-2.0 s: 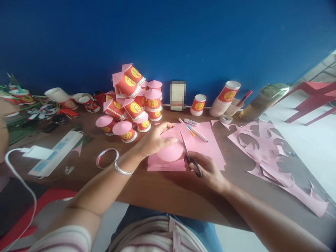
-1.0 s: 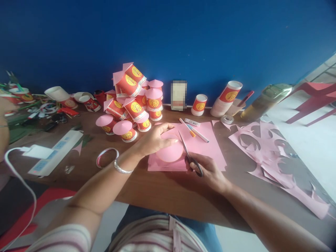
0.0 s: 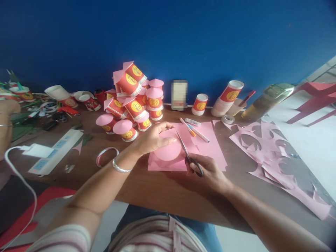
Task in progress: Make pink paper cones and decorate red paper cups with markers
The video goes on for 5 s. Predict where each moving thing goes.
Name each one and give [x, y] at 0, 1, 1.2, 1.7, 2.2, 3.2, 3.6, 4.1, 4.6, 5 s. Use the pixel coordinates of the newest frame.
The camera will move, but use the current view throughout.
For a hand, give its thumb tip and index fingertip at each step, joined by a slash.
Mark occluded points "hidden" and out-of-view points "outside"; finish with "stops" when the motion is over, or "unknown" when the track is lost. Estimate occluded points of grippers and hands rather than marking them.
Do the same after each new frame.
left hand: [178, 141]/[178, 129] [172, 135]/[169, 126] [172, 135]/[169, 127] [173, 134]/[170, 130] [173, 136]/[169, 138] [173, 135]/[169, 136] [175, 139]/[170, 141] [176, 142]/[170, 143] stops
right hand: [189, 162]/[189, 170] [189, 161]/[192, 172] [189, 161]/[190, 171] [189, 161]/[189, 170] [190, 166]/[184, 165] [195, 171]/[190, 162] [192, 168]/[186, 161] stops

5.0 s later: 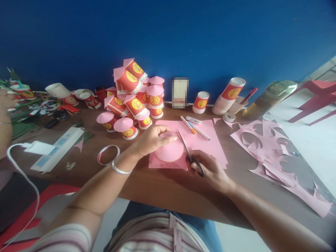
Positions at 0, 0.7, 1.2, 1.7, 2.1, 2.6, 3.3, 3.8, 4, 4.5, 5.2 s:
pink paper circle: [170, 148] [168, 148] [166, 148] [166, 145] [166, 145] [165, 144] [163, 142] [163, 144] [163, 143] [162, 145] [162, 146]
left hand: [176, 139]/[171, 140] [175, 139]/[170, 141] [173, 139]/[170, 140] [173, 135]/[165, 139] [173, 134]/[165, 139] [173, 135]/[166, 138] [172, 132]/[169, 133] [174, 137]/[168, 138] [172, 136]/[167, 137] [173, 137]/[169, 138] [173, 140]/[170, 139]
right hand: [192, 162]/[186, 159] [189, 163]/[185, 160] [189, 163]/[186, 164] [190, 162]/[186, 163] [191, 162]/[187, 163] [192, 162]/[187, 163] [191, 162]/[187, 162] [189, 164]/[187, 164] [188, 163]/[188, 166] stops

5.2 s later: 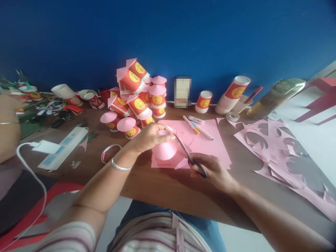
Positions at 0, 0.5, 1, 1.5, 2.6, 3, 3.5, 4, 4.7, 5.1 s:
black-handled scissors: [190, 157] [197, 149] [196, 143] [186, 159] [280, 124] [251, 124] [201, 125] [191, 147] hidden hidden
pink paper circle: [165, 146] [166, 143] [166, 125] [159, 130] [206, 131] [210, 134] [163, 107] [181, 115] [181, 136] [180, 134]
pink paper sheet with round cutout: [203, 146] [203, 146] [185, 153] [179, 154] [278, 157] [231, 180] [216, 181] stops
left hand: [176, 139]/[172, 139] [175, 132]/[171, 135] [161, 122]/[158, 118] [153, 128]/[151, 128] [215, 167]/[210, 170] [204, 149]/[199, 148] [161, 108]/[154, 115] [176, 114]/[170, 121] [173, 125]/[176, 134] [181, 133]/[177, 136]
right hand: [189, 164]/[190, 167] [196, 153]/[192, 149] [198, 150]/[193, 141] [198, 163]/[190, 157] [274, 138]/[273, 120] [254, 138]/[248, 124] [206, 132]/[199, 124] [193, 139]/[192, 143] [184, 138]/[189, 149] [184, 136]/[186, 148]

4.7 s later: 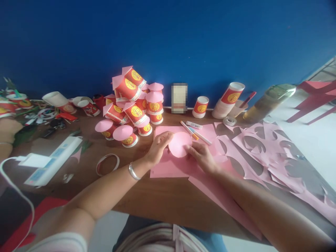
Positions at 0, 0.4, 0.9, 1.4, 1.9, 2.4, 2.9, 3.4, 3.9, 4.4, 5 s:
black-handled scissors: hidden hidden [181, 154] [181, 154] [181, 154] [181, 154] [185, 153] [187, 153] [190, 154] [194, 146] [189, 145]
pink paper circle: [180, 144] [179, 142] [174, 138] [178, 140] [176, 143] [176, 139] [177, 141] [169, 135] [169, 134] [165, 131] [170, 133]
left hand: [172, 134]/[175, 142] [180, 141]/[176, 144] [175, 137]/[174, 135] [167, 132]/[172, 133] [173, 135]/[174, 139] [175, 137]/[173, 136] [177, 141]/[178, 138] [170, 132]/[167, 133] [171, 131]/[169, 134] [167, 130]/[166, 130] [172, 132]/[172, 144]
right hand: [184, 146]/[188, 156] [184, 144]/[186, 156] [182, 147]/[183, 152] [186, 144]/[189, 152] [185, 146]/[188, 154] [183, 147]/[185, 150] [185, 144]/[189, 153] [193, 148]/[194, 151] [199, 155]/[195, 155] [203, 151]/[197, 147] [185, 151]/[186, 147]

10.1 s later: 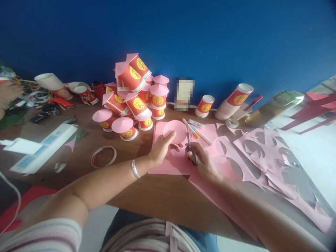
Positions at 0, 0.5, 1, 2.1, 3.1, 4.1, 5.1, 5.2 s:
black-handled scissors: [190, 146] [190, 146] [200, 139] [198, 138] [200, 137] [192, 146] [189, 146] [189, 146]
pink paper circle: [175, 132] [175, 132] [176, 133] [184, 142] [186, 142] [172, 127] [174, 130] [174, 130]
left hand: [177, 130]/[178, 140] [177, 130]/[179, 140] [179, 132]/[181, 140] [183, 139]/[179, 145] [185, 141]/[180, 143] [173, 127]/[168, 129] [175, 130]/[172, 130] [175, 130]/[172, 130]
right hand: [187, 151]/[186, 147] [188, 150]/[186, 147] [199, 142]/[195, 144] [192, 145]/[194, 141] [193, 147]/[196, 140] [191, 152]/[189, 147] [192, 152]/[186, 146] [193, 152]/[185, 146]

